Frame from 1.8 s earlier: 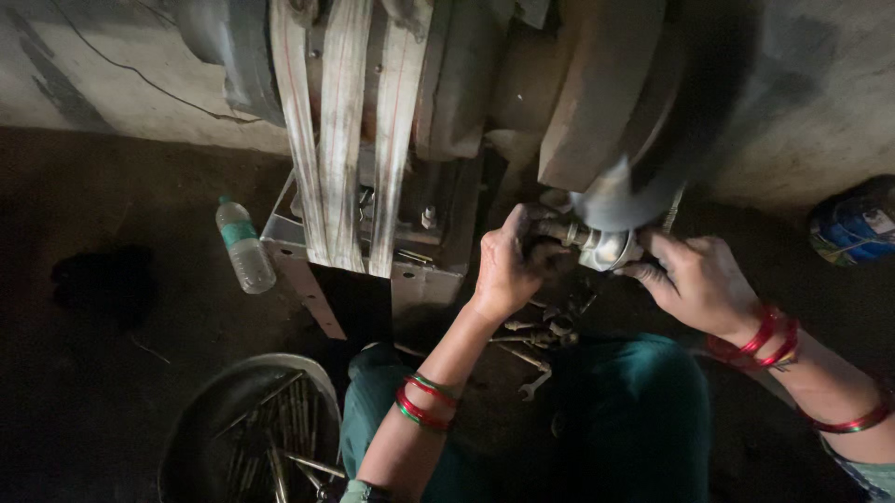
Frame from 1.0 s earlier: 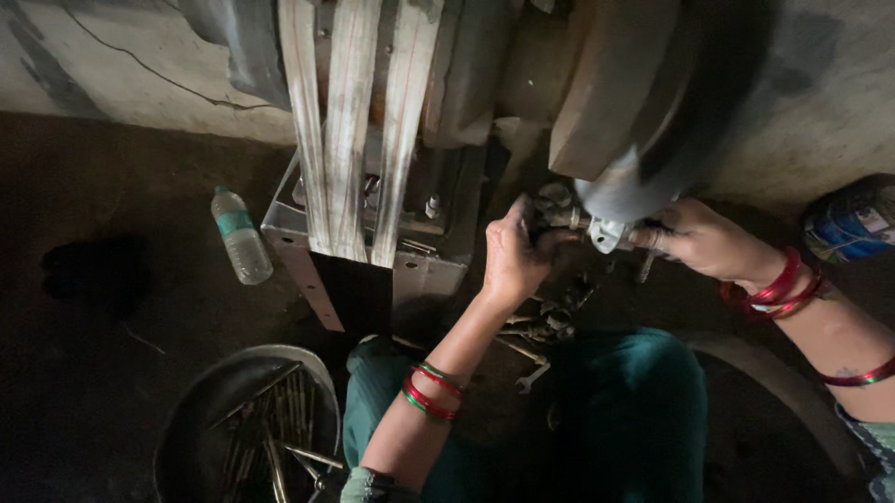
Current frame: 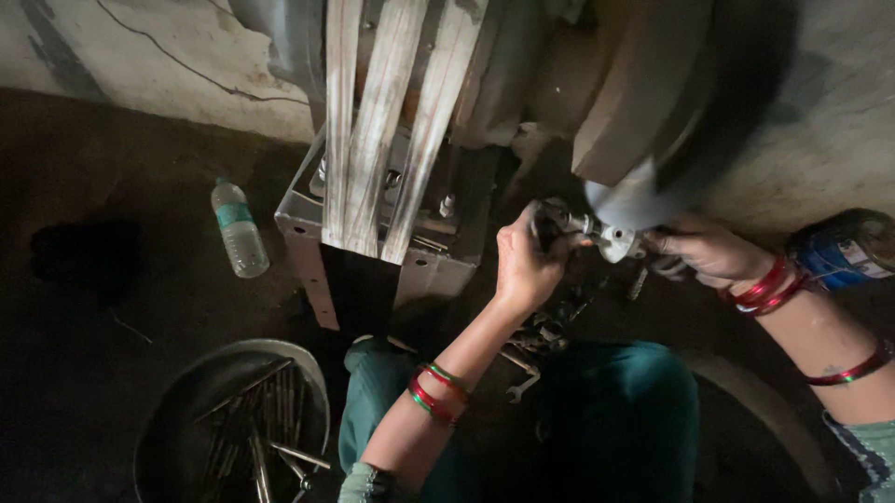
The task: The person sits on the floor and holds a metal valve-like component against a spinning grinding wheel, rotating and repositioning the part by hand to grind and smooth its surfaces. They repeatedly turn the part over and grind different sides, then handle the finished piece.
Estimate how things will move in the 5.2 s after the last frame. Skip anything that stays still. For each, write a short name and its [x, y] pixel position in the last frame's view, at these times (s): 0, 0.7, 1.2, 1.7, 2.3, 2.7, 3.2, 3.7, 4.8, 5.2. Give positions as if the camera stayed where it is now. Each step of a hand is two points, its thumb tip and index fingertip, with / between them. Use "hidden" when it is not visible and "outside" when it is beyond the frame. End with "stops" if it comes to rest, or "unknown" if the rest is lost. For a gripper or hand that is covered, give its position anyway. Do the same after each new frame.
metal valve-like component: [611, 239] [590, 257] [611, 252] [604, 239] [609, 242] [624, 248] [609, 244] [611, 248] [592, 240] [581, 235]
left hand: [584, 232]/[566, 211] [579, 271]/[556, 240] [592, 266]/[567, 217] [598, 255]/[565, 207] [594, 259]/[562, 215] [592, 261]/[574, 221] [597, 259]/[572, 223] [610, 266]/[578, 219] [594, 256]/[566, 206] [583, 244]/[555, 207]
right hand: [608, 220]/[582, 231] [599, 275]/[580, 255] [632, 283]/[647, 258] [613, 257]/[606, 236] [617, 269]/[630, 244] [649, 269]/[662, 241] [607, 255]/[608, 250] [621, 273]/[608, 264] [588, 259]/[593, 238] [580, 249]/[571, 235]

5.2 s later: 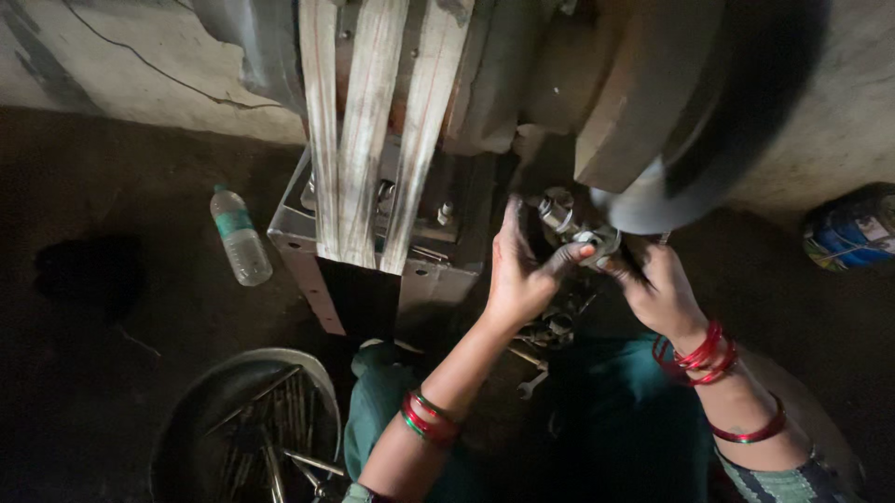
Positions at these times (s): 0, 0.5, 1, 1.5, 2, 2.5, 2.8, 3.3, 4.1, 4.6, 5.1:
metal valve-like component: [587, 236] [606, 244] [594, 237] [609, 244] [604, 240] [594, 238] [603, 243] [592, 237] [601, 244] [604, 244] [591, 240]
left hand: [590, 246]/[559, 208] [610, 253]/[574, 211] [596, 237]/[556, 198] [610, 246]/[580, 212] [602, 240]/[569, 202] [594, 235]/[565, 203] [602, 239]/[574, 204] [590, 232]/[547, 191] [598, 242]/[574, 214] [600, 241]/[574, 215] [585, 235]/[560, 204]
right hand: [587, 251]/[577, 235] [620, 273]/[607, 260] [603, 259]/[593, 241] [624, 278]/[624, 263] [619, 272]/[618, 252] [604, 266]/[608, 251] [612, 274]/[616, 259] [598, 264]/[611, 250] [614, 282]/[636, 281] [611, 272]/[629, 257] [595, 268]/[610, 255]

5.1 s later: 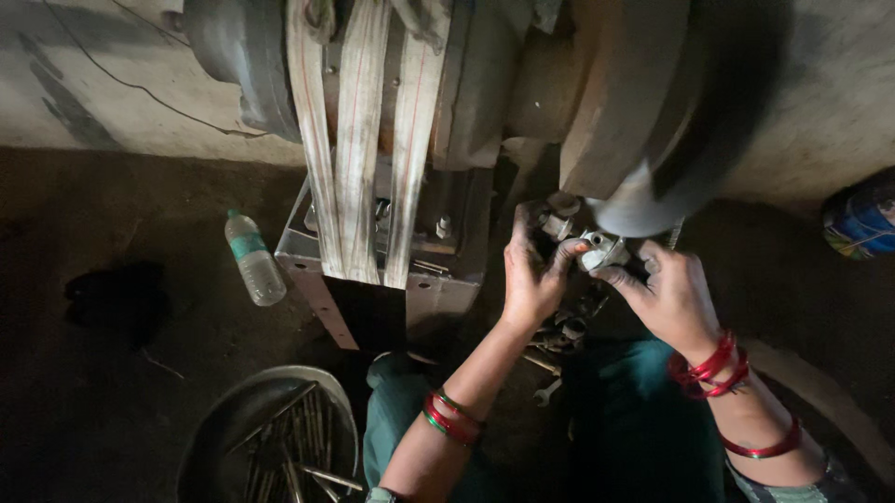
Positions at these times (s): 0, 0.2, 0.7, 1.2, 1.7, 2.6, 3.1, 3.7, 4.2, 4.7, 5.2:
metal valve-like component: [592, 245] [584, 247] [612, 268] [612, 255] [606, 247] [614, 247] [614, 246] [607, 292] [620, 315] [605, 277] [606, 256]
left hand: [584, 239]/[558, 210] [579, 243]/[550, 212] [574, 269]/[569, 235] [573, 257]/[576, 219] [583, 248]/[568, 220] [592, 249]/[572, 217] [578, 251]/[572, 220] [591, 308]/[548, 260] [597, 342]/[557, 274] [580, 285]/[573, 261] [578, 262]/[571, 230]
right hand: [597, 272]/[612, 258] [588, 274]/[605, 257] [630, 286]/[663, 272] [617, 279]/[651, 266] [614, 269]/[625, 245] [626, 268]/[646, 255] [633, 270]/[653, 244] [640, 301]/[666, 276] [650, 332]/[686, 304] [623, 311]/[623, 282] [627, 280]/[644, 254]

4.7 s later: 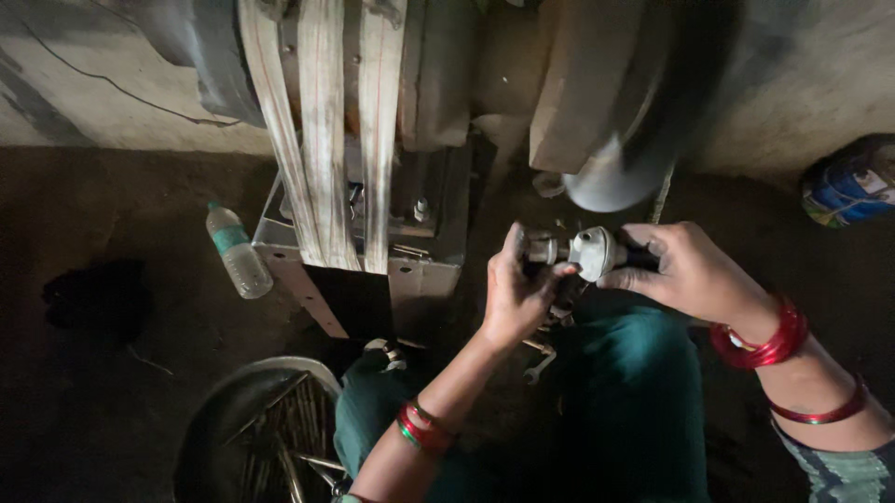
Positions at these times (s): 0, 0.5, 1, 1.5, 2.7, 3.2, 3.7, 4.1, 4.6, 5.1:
metal valve-like component: [583, 253] [585, 233] [586, 236] [600, 231] [592, 216] [600, 224] [599, 217] [600, 222] [598, 221] [608, 232]
left hand: [560, 262]/[552, 239] [558, 240]/[550, 208] [553, 247]/[551, 223] [585, 245]/[555, 222] [595, 224]/[557, 202] [589, 231]/[559, 214] [591, 223]/[555, 200] [580, 231]/[553, 206] [586, 225]/[558, 203] [587, 244]/[559, 218]
right hand: [602, 286]/[601, 258] [606, 256]/[622, 229] [587, 266]/[623, 235] [615, 263]/[609, 226] [575, 234]/[563, 192] [590, 246]/[575, 177] [584, 240]/[567, 171] [593, 246]/[576, 174] [591, 245]/[579, 170] [615, 261]/[601, 210]

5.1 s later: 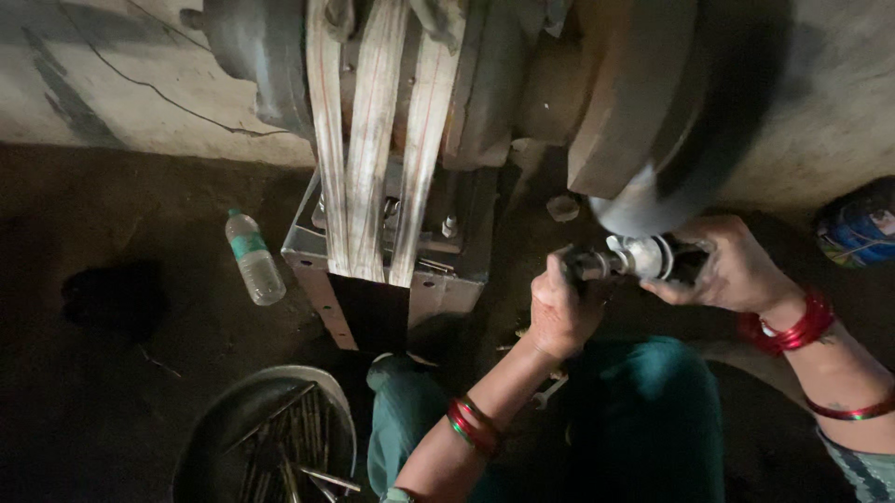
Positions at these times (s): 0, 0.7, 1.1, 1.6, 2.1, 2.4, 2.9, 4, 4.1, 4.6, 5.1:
metal valve-like component: [632, 258] [648, 257] [650, 256] [641, 250] [640, 256] [633, 252] [622, 258] [611, 244] [606, 240] [619, 254] [609, 246]
left hand: [610, 269]/[583, 242] [620, 273]/[606, 254] [605, 281]/[610, 261] [619, 269]/[598, 252] [609, 278]/[588, 270] [590, 276]/[585, 252] [590, 278]/[573, 262] [594, 259]/[570, 236] [588, 247]/[573, 226] [590, 261]/[572, 241] [590, 253]/[570, 230]
right hand: [639, 288]/[627, 236] [640, 279]/[609, 203] [645, 268]/[595, 189] [613, 286]/[578, 205] [630, 286]/[594, 229] [615, 281]/[586, 201] [617, 284]/[606, 203] [610, 265]/[601, 240] [606, 262]/[601, 233] [632, 285]/[630, 258] [621, 255]/[607, 247]

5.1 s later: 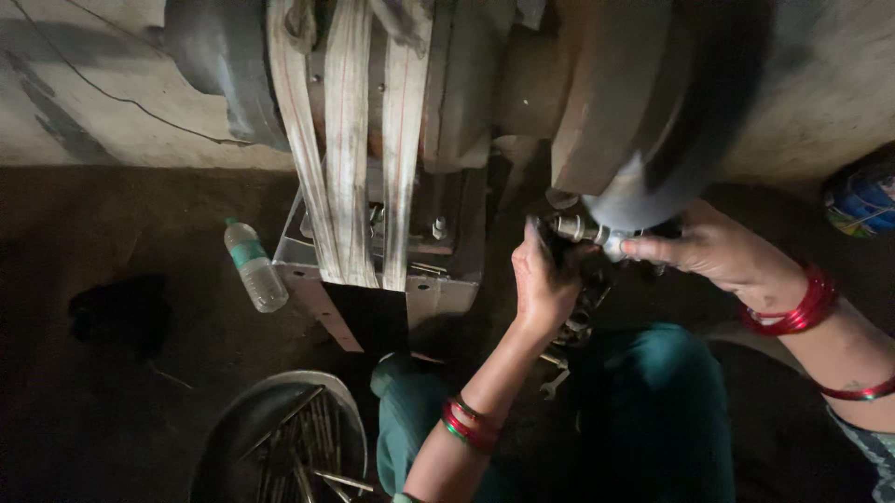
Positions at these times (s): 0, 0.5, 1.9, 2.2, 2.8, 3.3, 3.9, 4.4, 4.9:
metal valve-like component: [604, 238] [605, 235] [607, 247] [607, 246] [591, 242] [571, 257] [575, 259] [572, 250] [570, 251]
left hand: [586, 244]/[565, 223] [582, 239]/[565, 213] [565, 252]/[556, 232] [581, 250]/[563, 227] [566, 251]/[552, 215] [530, 262]/[525, 238] [549, 259]/[538, 242] [552, 251]/[535, 231] [545, 256]/[533, 223]
right hand: [615, 247]/[601, 239] [609, 240]/[594, 224] [602, 280]/[609, 246] [603, 275]/[611, 240] [594, 275]/[596, 242] [577, 287]/[599, 254] [575, 288]/[611, 253] [565, 272]/[612, 258] [562, 270]/[605, 256]

